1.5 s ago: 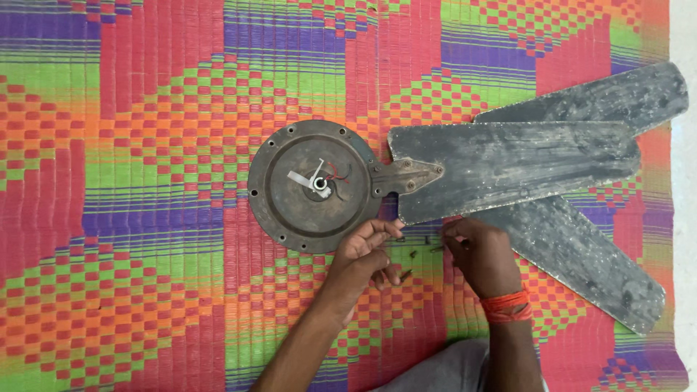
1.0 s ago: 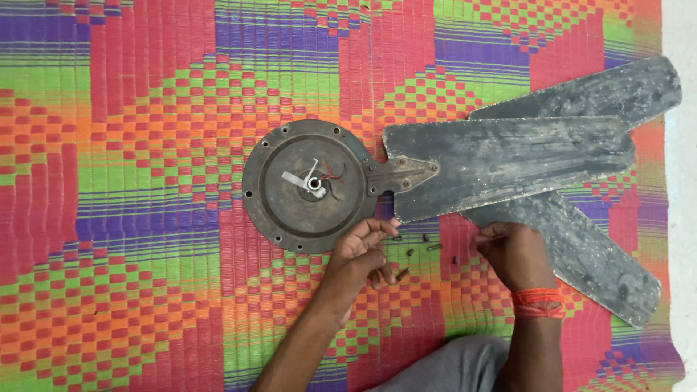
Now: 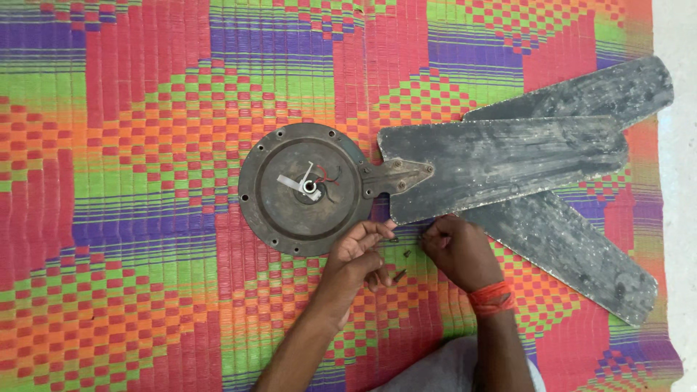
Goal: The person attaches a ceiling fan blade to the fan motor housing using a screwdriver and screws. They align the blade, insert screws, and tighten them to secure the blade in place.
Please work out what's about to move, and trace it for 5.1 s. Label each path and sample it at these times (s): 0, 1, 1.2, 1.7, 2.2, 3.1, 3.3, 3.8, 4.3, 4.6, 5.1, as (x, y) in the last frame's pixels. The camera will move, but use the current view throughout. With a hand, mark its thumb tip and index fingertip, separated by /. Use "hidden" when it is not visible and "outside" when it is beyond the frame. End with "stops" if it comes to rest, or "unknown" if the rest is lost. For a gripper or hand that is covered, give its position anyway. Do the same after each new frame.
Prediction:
small dark screw: (423, 236) (381, 176) (376, 170) (361, 173) (365, 168) (365, 167) (367, 167) (366, 167) (366, 167) (378, 161) (387, 162)
right hand: (426, 240)/(437, 241) (391, 175)/(386, 173) (381, 167)/(388, 167) (366, 173)/(373, 165) (375, 175)/(370, 165) (367, 172)/(372, 163) (368, 174)/(377, 166) (369, 172)/(374, 164) (368, 171)/(376, 164) (388, 162)/(381, 153) (397, 161)/(391, 151)

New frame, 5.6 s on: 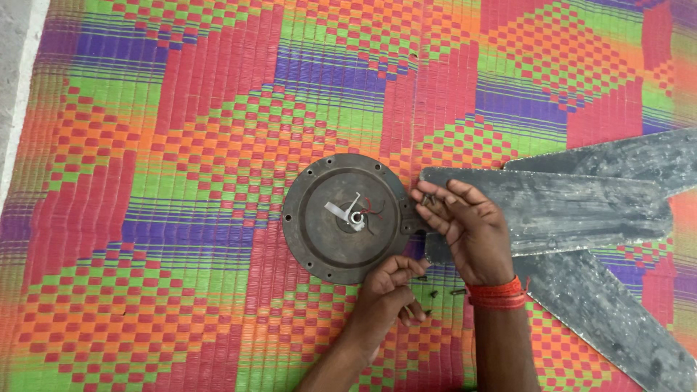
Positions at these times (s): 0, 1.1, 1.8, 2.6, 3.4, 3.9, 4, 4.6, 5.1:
small dark screw: (428, 199) (472, 209) (451, 284) hidden hidden hidden hidden hidden hidden
small dark screw: hidden (423, 277) (423, 277) (423, 277) (433, 295) (424, 218) (415, 222) (406, 230) (405, 232)
right hand: (452, 196)/(445, 186) (483, 215)/(493, 197) (457, 291)/(456, 287) (452, 292)/(448, 290) (437, 299)/(433, 303) (429, 225)/(424, 218) (418, 226)/(413, 219) (417, 236)/(411, 224) (416, 237)/(412, 230)

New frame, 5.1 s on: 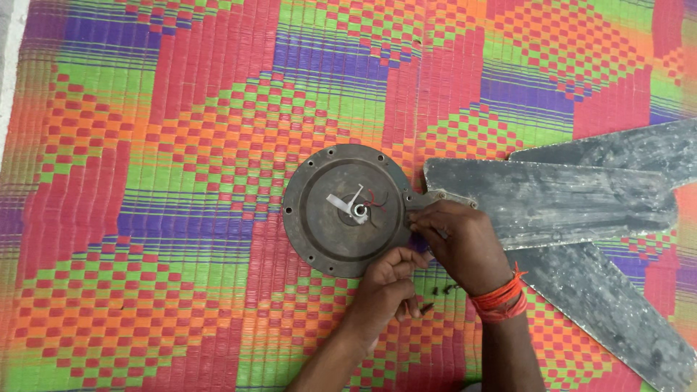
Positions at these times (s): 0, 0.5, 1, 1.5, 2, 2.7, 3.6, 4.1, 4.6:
small dark screw: hidden hidden hidden hidden hidden (445, 197) (411, 195) stops
right hand: (420, 227)/(417, 220) (417, 226)/(419, 215) (411, 227)/(419, 223) (412, 224)/(418, 219) (412, 225)/(422, 223) (450, 204)/(448, 193) (422, 202)/(422, 195) (424, 206)/(420, 202) (416, 202)/(418, 197)

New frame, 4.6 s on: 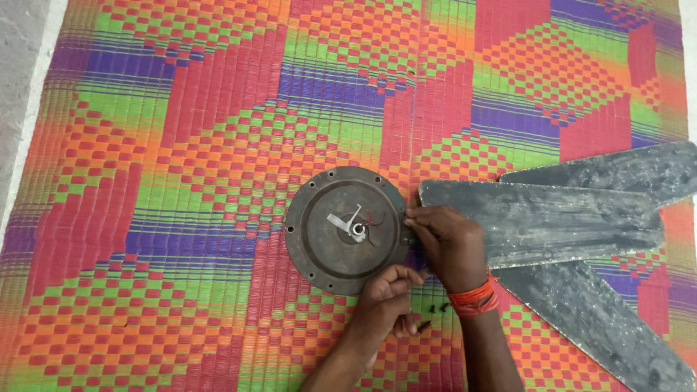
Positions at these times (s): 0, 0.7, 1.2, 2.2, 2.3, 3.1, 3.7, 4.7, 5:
right hand: (412, 222)/(414, 217) (416, 226)/(415, 221) (411, 222)/(415, 214) (415, 222)/(416, 219) (413, 225)/(418, 216) (413, 227)/(419, 216) (419, 234)/(426, 219) (412, 245)/(418, 235) (414, 244)/(414, 232)

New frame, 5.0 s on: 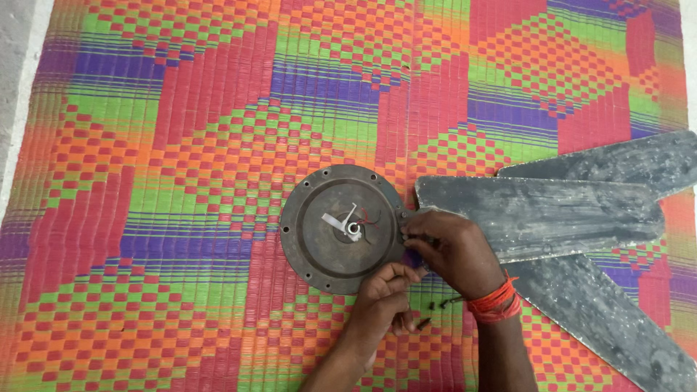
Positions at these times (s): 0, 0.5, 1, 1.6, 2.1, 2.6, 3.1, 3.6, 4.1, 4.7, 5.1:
right hand: (409, 243)/(409, 231) (411, 241)/(411, 231) (409, 246)/(410, 231) (407, 243)/(408, 232) (408, 242)/(409, 235) (406, 244)/(411, 236) (406, 242)/(409, 238) (405, 245)/(408, 237) (404, 242)/(413, 234) (417, 228)/(422, 222) (415, 221)/(410, 212)

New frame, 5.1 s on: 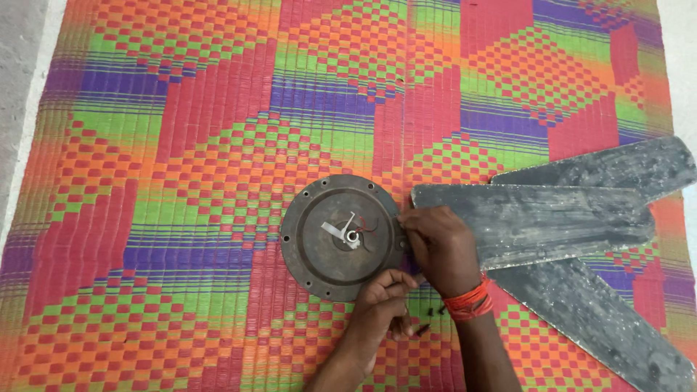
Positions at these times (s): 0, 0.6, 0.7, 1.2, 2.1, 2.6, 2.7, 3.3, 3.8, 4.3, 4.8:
screwdriver with blue handle: hidden hidden hidden hidden hidden hidden hidden (353, 354) (367, 349) (481, 285) (460, 263)
left hand: (403, 306)/(412, 288) (403, 306)/(412, 288) (403, 306)/(412, 288) (404, 305)/(413, 288) (401, 305)/(411, 287) (397, 299)/(404, 281) (399, 296)/(405, 280) (346, 287)/(335, 263) (334, 304)/(288, 241) (334, 304)/(280, 240) (333, 296)/(286, 234)
right hand: (411, 229)/(406, 221) (405, 229)/(408, 222) (406, 228)/(406, 225) (402, 229)/(405, 221) (404, 227)/(408, 224) (413, 223)/(418, 218) (421, 221)/(426, 218) (369, 336)/(374, 321) (358, 367)/(351, 364) (482, 279)/(530, 268) (465, 259)/(492, 245)

